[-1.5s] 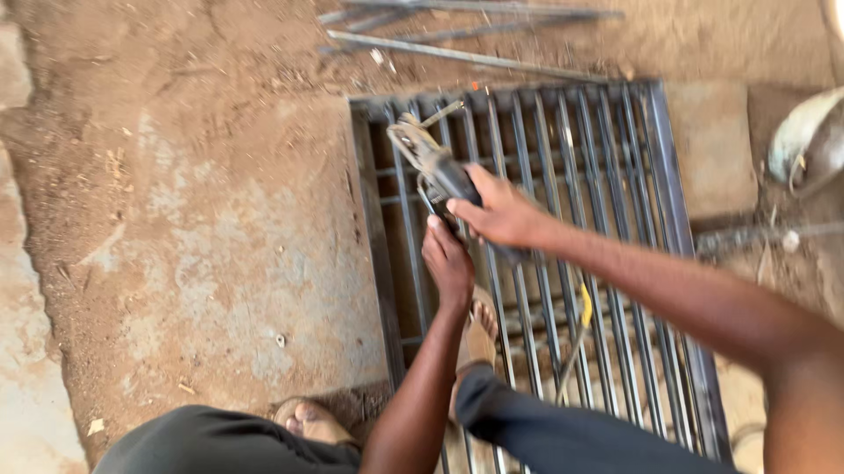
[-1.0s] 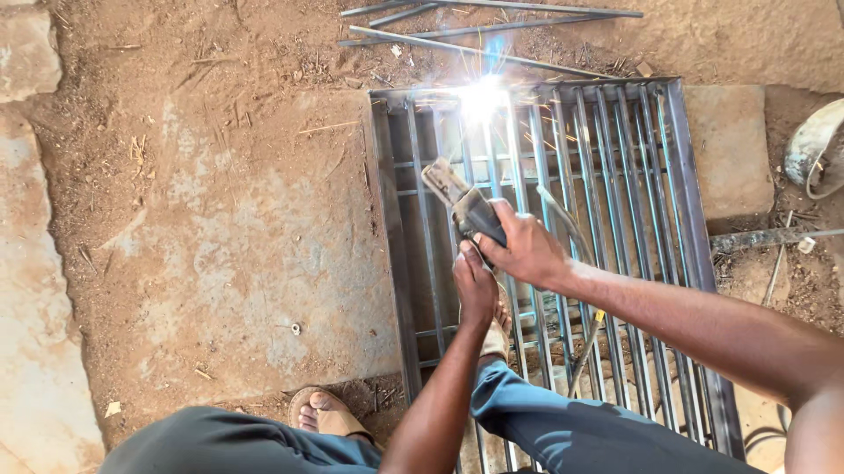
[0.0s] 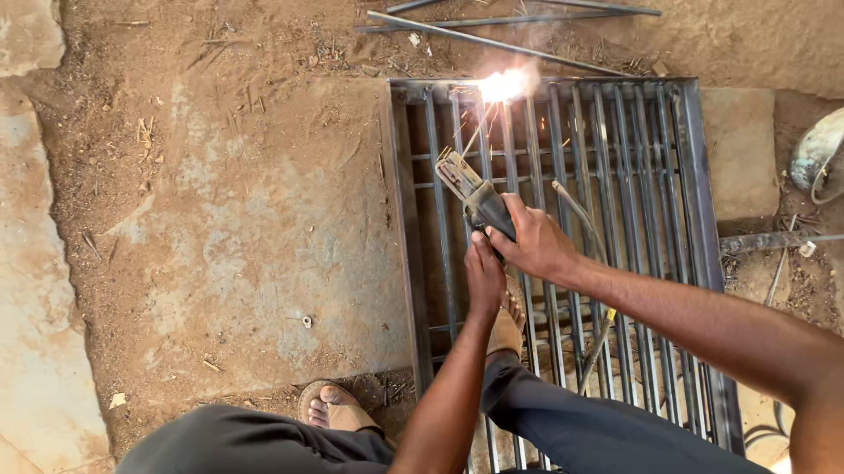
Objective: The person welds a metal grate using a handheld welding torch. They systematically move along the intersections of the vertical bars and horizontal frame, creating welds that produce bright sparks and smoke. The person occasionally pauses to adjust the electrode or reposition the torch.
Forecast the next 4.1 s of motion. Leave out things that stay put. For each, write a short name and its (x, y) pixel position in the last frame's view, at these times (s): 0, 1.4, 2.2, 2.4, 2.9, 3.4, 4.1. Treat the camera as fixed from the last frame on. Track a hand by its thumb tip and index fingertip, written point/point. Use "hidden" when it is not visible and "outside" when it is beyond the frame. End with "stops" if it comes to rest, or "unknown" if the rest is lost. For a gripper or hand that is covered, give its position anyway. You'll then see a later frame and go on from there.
welding electrode holder with black handle and rod: (480, 199) (507, 220) (530, 196) (528, 196) stops
left hand: (478, 233)/(498, 243) (508, 248)/(539, 242) (523, 224)/(536, 253) (522, 227)/(537, 253) (518, 222)/(532, 241) (515, 230)/(530, 251) (517, 229)/(532, 248)
right hand: (489, 229)/(503, 202) (529, 245)/(537, 209) (543, 222)/(553, 190) (544, 225)/(553, 195) (538, 225)/(545, 194) stops

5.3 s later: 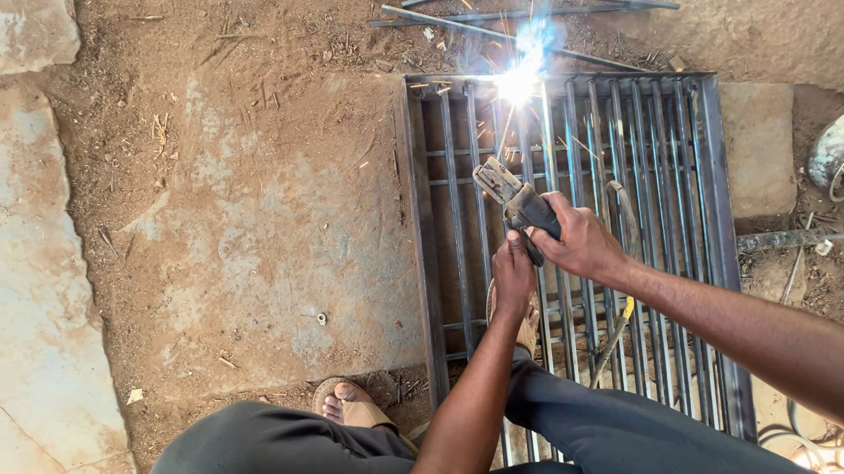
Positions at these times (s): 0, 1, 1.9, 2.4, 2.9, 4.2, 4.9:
welding electrode holder with black handle and rod: (520, 201) (523, 198) (524, 197) (525, 193) (522, 197) (534, 194) (535, 190)
left hand: (514, 230)/(527, 251) (513, 229)/(525, 250) (513, 228)/(527, 250) (515, 224)/(529, 249) (514, 228)/(536, 247) (526, 223)/(542, 243) (528, 219)/(542, 239)
right hand: (533, 231)/(542, 202) (532, 228)/(543, 205) (533, 228)/(544, 206) (534, 223)/(544, 202) (538, 229)/(544, 199) (548, 226)/(557, 196) (549, 220)/(560, 201)

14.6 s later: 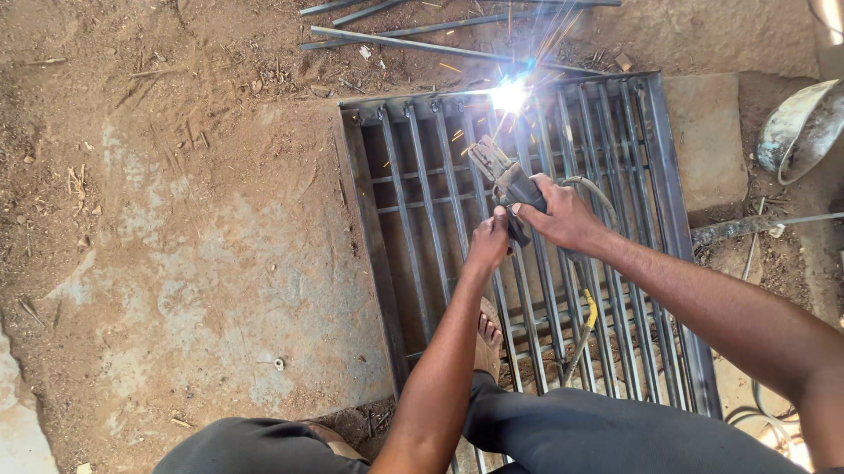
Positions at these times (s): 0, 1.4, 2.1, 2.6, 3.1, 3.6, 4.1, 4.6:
welding electrode holder with black handle and rod: (510, 180) (508, 182) (511, 183) (519, 183) (526, 162) stops
left hand: (501, 206)/(509, 232) (501, 207)/(510, 231) (501, 208)/(509, 232) (504, 210)/(513, 232) (510, 186)/(512, 206) (508, 178)/(512, 202) (509, 184)/(510, 208) (507, 184)/(509, 212)
right hand: (517, 208)/(528, 191) (516, 210)/(527, 197) (517, 212)/(528, 195) (521, 208)/(532, 185) (530, 189)/(546, 166) (529, 180)/(540, 159) (526, 184)/(538, 166) (524, 186)/(534, 175)

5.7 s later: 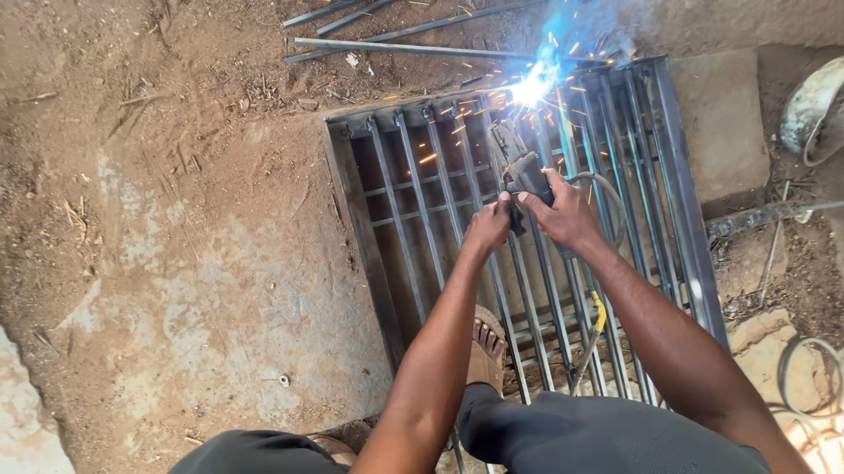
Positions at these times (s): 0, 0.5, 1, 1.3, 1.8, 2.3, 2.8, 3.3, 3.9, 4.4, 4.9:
welding electrode holder with black handle and rod: (521, 170) (539, 180) (558, 198) (558, 208) (556, 203) (552, 202) (553, 206) (566, 199) stops
left hand: (506, 192)/(511, 214) (517, 198)/(517, 218) (532, 209)/(522, 225) (532, 216)/(518, 233) (530, 212)/(517, 233) (527, 211)/(517, 236) (530, 216)/(517, 239) (545, 225)/(537, 210) (554, 228)/(540, 212) stops
right hand: (522, 196)/(536, 179) (538, 203)/(549, 196) (554, 217)/(566, 212) (557, 222)/(566, 218) (559, 216)/(568, 210) (552, 215)/(563, 210) (550, 218)/(560, 219) (565, 212)/(582, 201) (568, 211)/(586, 203) stops

